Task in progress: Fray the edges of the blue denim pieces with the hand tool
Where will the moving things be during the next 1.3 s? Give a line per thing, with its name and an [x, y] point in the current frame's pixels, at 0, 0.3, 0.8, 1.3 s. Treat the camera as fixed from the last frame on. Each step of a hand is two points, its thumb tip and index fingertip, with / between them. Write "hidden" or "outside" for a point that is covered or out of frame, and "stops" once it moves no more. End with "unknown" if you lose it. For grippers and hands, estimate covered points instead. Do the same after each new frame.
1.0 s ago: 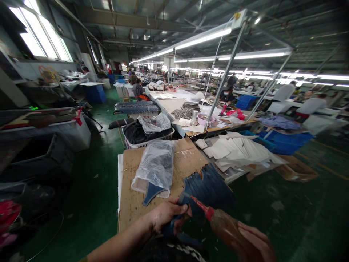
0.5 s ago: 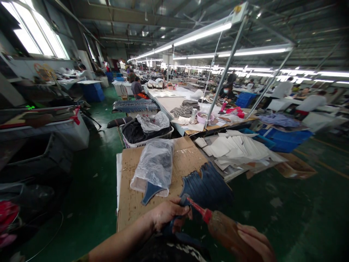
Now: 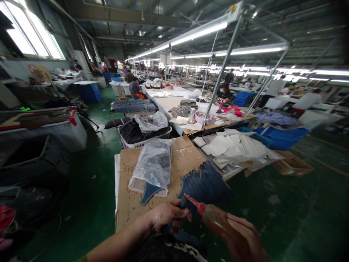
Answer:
glue bottle with red nozzle: [219, 223] [221, 222] [232, 226] [229, 228]
blue denim piece: [177, 213] [178, 214] [173, 200] [171, 199]
left hand: [192, 211]/[190, 219] [195, 213]/[191, 220] [176, 203]/[187, 199] [175, 201]/[186, 195]
right hand: [226, 234]/[230, 224] [229, 234]/[233, 225] [243, 231]/[242, 221] [239, 234]/[237, 222]

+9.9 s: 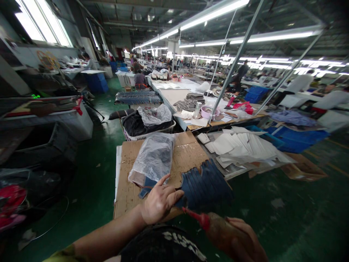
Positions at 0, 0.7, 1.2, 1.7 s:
glue bottle with red nozzle: [224, 231] [223, 233] [220, 230] [224, 217]
blue denim piece: [173, 199] [174, 201] [173, 202] [179, 194]
left hand: [175, 196]/[184, 194] [175, 199]/[183, 197] [173, 199]/[182, 197] [192, 179]/[195, 182]
right hand: [233, 235]/[229, 222] [232, 237]/[227, 224] [227, 232]/[225, 221] [230, 222]/[229, 208]

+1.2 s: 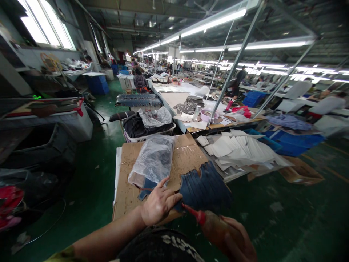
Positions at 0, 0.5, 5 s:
glue bottle with red nozzle: [219, 230] [223, 217] hidden
blue denim piece: [173, 202] [180, 194] [182, 203]
left hand: [174, 199]/[182, 197] [192, 180]/[195, 182] [170, 229]/[170, 235]
right hand: [226, 231]/[224, 221] [229, 221]/[228, 208] unknown

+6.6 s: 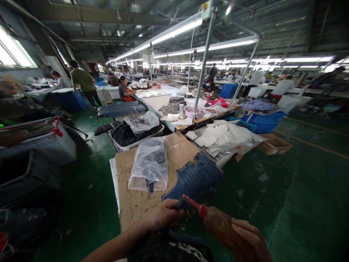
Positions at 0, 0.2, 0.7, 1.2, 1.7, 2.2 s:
glue bottle with red nozzle: [220, 226] [218, 223] [224, 228] [232, 226] [226, 231] [228, 225]
blue denim piece: [179, 210] [179, 208] [178, 206] [176, 211] [164, 197] [167, 198]
left hand: [186, 213]/[187, 219] [185, 211]/[186, 218] [183, 208]/[183, 215] [182, 209]/[183, 212] [175, 202]/[183, 198] [177, 203]/[184, 197]
right hand: [229, 237]/[230, 227] [227, 236]/[228, 227] [230, 240]/[233, 230] [240, 231]/[240, 222] [237, 238]/[234, 226] [236, 231]/[236, 222]

